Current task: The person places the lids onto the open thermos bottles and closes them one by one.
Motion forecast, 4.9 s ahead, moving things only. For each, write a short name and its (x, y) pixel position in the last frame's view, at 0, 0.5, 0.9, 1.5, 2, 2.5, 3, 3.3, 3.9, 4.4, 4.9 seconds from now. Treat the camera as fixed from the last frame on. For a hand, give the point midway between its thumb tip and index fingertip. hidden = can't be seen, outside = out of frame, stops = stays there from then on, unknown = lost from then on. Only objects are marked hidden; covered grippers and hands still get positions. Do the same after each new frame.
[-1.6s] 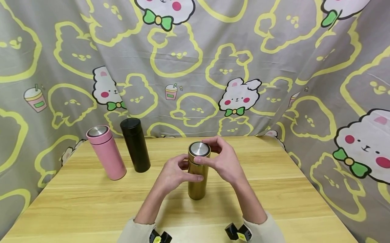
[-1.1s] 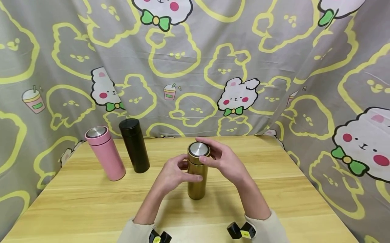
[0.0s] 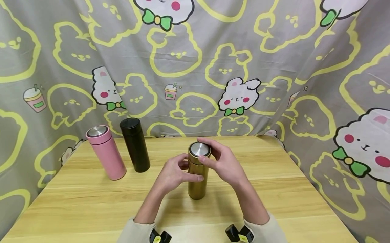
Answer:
gold thermos bottle: (197, 180) (197, 180) (197, 180) (197, 181) (198, 181) (198, 181) (198, 181) (198, 181) (198, 181) (196, 181) (163, 167)
gold thermos lid with silver top: (199, 152) (199, 152) (200, 152) (200, 153) (201, 153) (200, 153) (200, 153) (201, 153) (200, 153) (197, 152) (158, 139)
left hand: (201, 170) (201, 170) (201, 171) (201, 171) (202, 171) (201, 170) (202, 171) (202, 172) (201, 172) (199, 168) (161, 155)
right hand: (198, 149) (197, 151) (200, 147) (198, 151) (198, 153) (196, 149) (196, 152) (196, 152) (196, 152) (197, 147) (206, 140)

